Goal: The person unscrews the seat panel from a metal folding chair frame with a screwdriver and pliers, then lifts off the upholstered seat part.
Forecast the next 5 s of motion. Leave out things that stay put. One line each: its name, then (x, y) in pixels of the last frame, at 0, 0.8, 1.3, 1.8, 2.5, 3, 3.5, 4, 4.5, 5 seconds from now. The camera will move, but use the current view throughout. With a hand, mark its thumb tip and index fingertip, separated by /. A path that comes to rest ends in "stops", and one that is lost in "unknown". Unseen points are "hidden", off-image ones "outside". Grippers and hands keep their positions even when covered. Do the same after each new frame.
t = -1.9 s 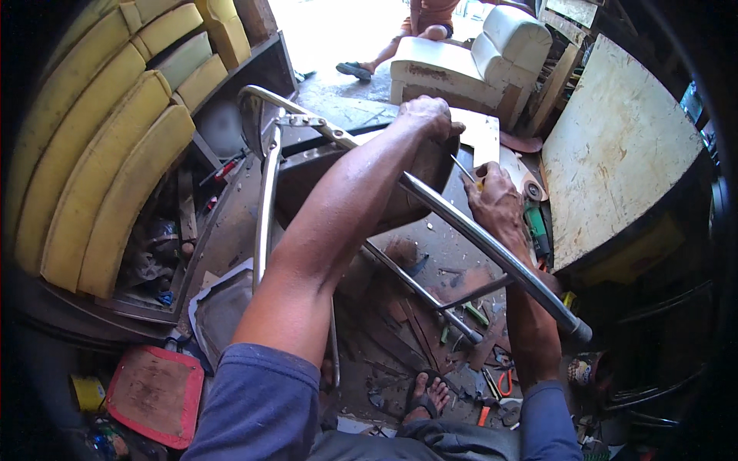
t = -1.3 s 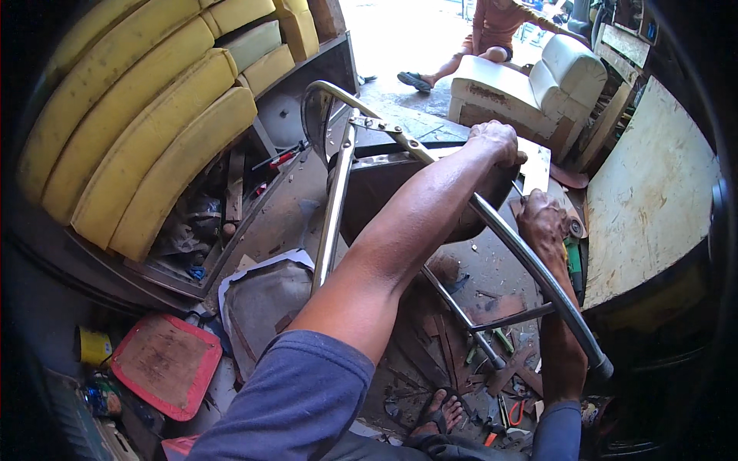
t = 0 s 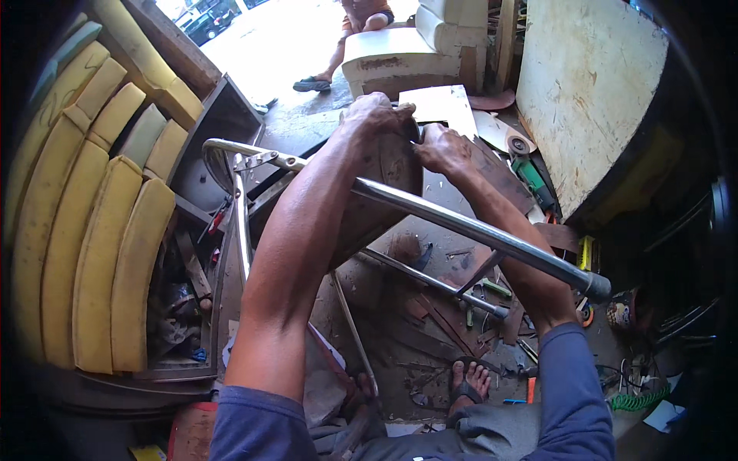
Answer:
metal folding chair frame: (367, 207) (360, 205) (359, 210) (358, 214) (358, 213) (355, 213) (364, 212) (358, 215) stops
yellow-handled screwdriver: (415, 144) (408, 123) (410, 124) (403, 134) (403, 128) (406, 130) (469, 262) (463, 255) (457, 250) (452, 246)
black-edged upholstered seat pad: (283, 175) (364, 127) hidden hidden hidden hidden hidden hidden hidden hidden
left hand: (413, 107)/(385, 113) (404, 99)/(382, 107) (399, 94)/(378, 109) (407, 101)/(384, 105) (410, 101)/(391, 117) (408, 98)/(390, 114) (420, 114)/(399, 105) (388, 127)/(405, 107) (394, 118)/(408, 105) (395, 114)/(404, 105)
right hand: (419, 149)/(429, 146) (411, 138)/(413, 138) (395, 131)/(405, 131) (398, 133)/(402, 120) (404, 134)/(406, 124) (404, 134)/(404, 120) (448, 232)/(440, 235) (453, 241)/(449, 236) (420, 212)/(419, 212) (419, 214)/(419, 214)

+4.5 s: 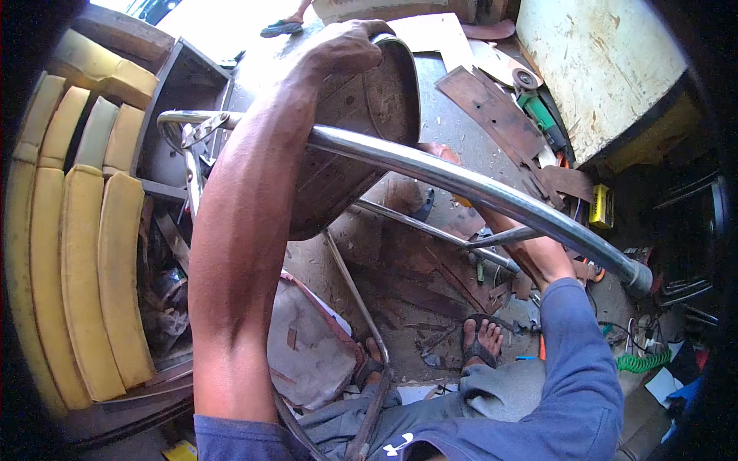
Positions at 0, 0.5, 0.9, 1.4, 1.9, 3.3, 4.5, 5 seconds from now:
metal folding chair frame: (338, 173) (334, 173) (326, 177) (341, 170) (335, 168) (319, 159) (323, 156) (325, 163)
yellow-handled screwdriver: (461, 201) (456, 197) (458, 196) (461, 196) (470, 217) (513, 161) stops
black-edged upholstered seat pad: hidden hidden hidden hidden (339, 55) (360, 11) (311, 54) (313, 60)
left hand: (371, 51)/(388, 34) (373, 46)/(383, 35) (368, 45)/(374, 37) (382, 39)/(381, 36) (370, 23)/(354, 34) (177, 13)/(160, 4) (326, 39)/(315, 47) (338, 38)/(322, 66)
right hand: (413, 155)/(411, 155) (411, 157)/(411, 156) (412, 154)/(414, 158) (411, 148)/(417, 151) (431, 173)/(438, 176) (458, 21)/(451, 12) (381, 63)/(369, 60) (389, 72)/(371, 73)

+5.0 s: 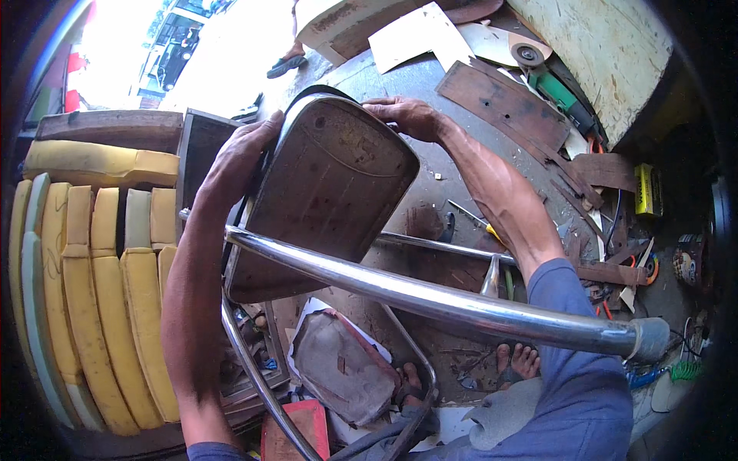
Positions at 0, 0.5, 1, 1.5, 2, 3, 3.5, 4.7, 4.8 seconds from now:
metal folding chair frame: (321, 225) (321, 224) (322, 226) (321, 223) (323, 222) (308, 231) (307, 232) (309, 225) (309, 225)
black-edged upholstered seat pad: (280, 129) (290, 116) (299, 102) (302, 99) (288, 108) (271, 130) (279, 123) (290, 121) (289, 121)
left hand: (280, 112)/(289, 133) (298, 114)/(302, 118) (303, 152)/(299, 123) (302, 152)/(300, 120) (304, 157)/(302, 120) (286, 165)/(286, 129) (289, 160)/(289, 125) (298, 156)/(303, 124) (299, 157)/(305, 124)
right hand: (365, 107)/(354, 109) (372, 109)/(361, 111) (370, 110)/(359, 115) (368, 109)/(357, 119) (376, 110)/(368, 116) (396, 172)/(396, 169) (334, 130)/(326, 114) (340, 133)/(338, 117) (342, 131)/(339, 113)

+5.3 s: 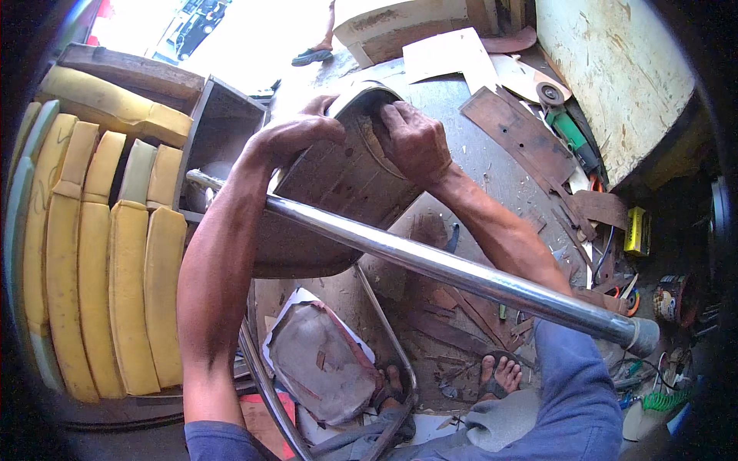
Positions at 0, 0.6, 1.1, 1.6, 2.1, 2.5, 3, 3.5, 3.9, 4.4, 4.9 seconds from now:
metal folding chair frame: (331, 205) (332, 203) (332, 203) (331, 203) (332, 202) (331, 203) (330, 202) (347, 202) (344, 215) stops
yellow-handled screwdriver: hidden hidden hidden hidden hidden hidden hidden (476, 223) (469, 216) (461, 208) (424, 149)
right hand: (381, 124)/(385, 107) (381, 121)/(383, 104) (382, 116)/(383, 101) (381, 119)/(382, 105) (384, 114)/(386, 106) (373, 116)/(383, 101) (368, 120)/(387, 115) (493, 241)/(498, 232) (500, 241)/(504, 231) (462, 218)/(467, 212) (409, 169)/(407, 160)

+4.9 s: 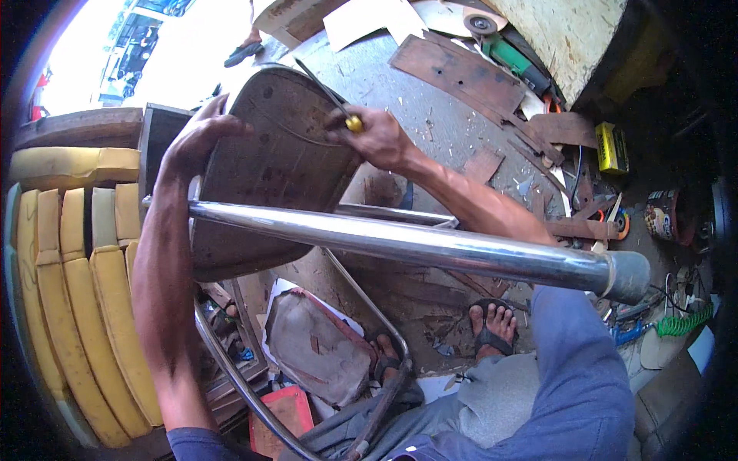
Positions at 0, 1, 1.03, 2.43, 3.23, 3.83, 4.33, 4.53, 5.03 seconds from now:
yellow-handled screwdriver: (344, 111) (289, 80) (290, 78) (276, 79) (291, 78) (357, 101) (351, 128) (321, 109) (314, 106)
left hand: (245, 126)/(245, 99) (241, 124)/(241, 97) (244, 123)/(242, 95) (252, 116)/(256, 88) (250, 120)/(257, 98) (258, 121)/(258, 90) (261, 119)/(266, 82) (259, 118)/(265, 81) (256, 125)/(261, 79)
right hand: (332, 135)/(330, 127) (287, 97)/(278, 89) (288, 96)/(278, 87) (284, 95)/(289, 83) (297, 97)/(299, 89) (356, 129)/(357, 102) (387, 131)/(363, 104) (355, 129)/(341, 107) (342, 126)/(333, 102)

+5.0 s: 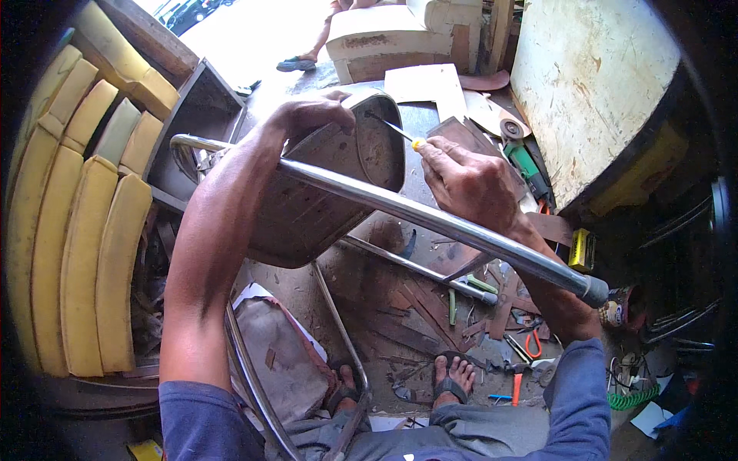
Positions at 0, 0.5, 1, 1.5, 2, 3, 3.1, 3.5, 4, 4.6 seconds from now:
yellow-handled screwdriver: (415, 142) (417, 142) (420, 146) (413, 150) (424, 148) (417, 157) (419, 160) (419, 158) (417, 157) (413, 163)
left hand: (346, 132)/(349, 97) (351, 131)/(351, 98) (349, 125)/(352, 98) (343, 128)/(345, 105) (348, 127)/(351, 111) (347, 130)/(351, 114) (351, 130)/(358, 111) stops
right hand: (430, 165)/(428, 146) (431, 165)/(429, 148) (428, 162)/(429, 147) (430, 159)/(428, 151) (434, 165)/(440, 149) (428, 156)/(422, 163) (423, 172)/(429, 167) (431, 164)/(425, 162) (429, 163)/(420, 162) (422, 183)/(422, 173)

